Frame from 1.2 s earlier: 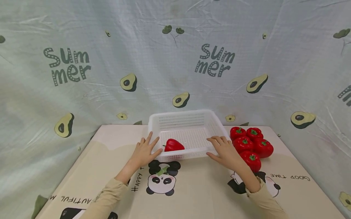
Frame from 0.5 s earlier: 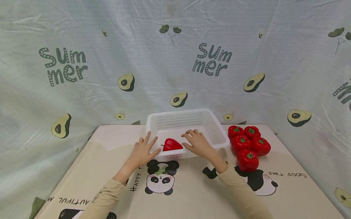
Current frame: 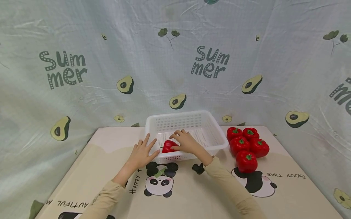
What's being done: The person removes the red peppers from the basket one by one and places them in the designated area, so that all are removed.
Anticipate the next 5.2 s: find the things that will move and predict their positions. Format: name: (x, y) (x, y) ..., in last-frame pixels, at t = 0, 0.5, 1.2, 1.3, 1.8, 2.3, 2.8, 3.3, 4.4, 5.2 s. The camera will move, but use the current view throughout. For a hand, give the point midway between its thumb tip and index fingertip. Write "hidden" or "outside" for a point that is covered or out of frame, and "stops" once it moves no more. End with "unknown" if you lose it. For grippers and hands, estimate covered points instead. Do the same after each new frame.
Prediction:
red bell pepper: (170, 147) (170, 146) (170, 145) (170, 145) (171, 145) (171, 142) (173, 139) (175, 135) (216, 142) (243, 149)
right hand: (169, 143) (167, 147) (166, 146) (166, 146) (167, 147) (168, 144) (171, 141) (174, 137) (211, 145) (240, 149)

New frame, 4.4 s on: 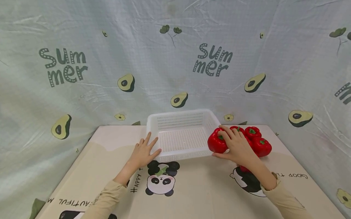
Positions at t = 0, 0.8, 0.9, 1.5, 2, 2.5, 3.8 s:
red bell pepper: (218, 141) (246, 149) (249, 151) (270, 152) (273, 154) (272, 157) (267, 161)
right hand: (214, 145) (243, 149) (246, 150) (263, 152) (268, 152) (268, 153) (263, 162)

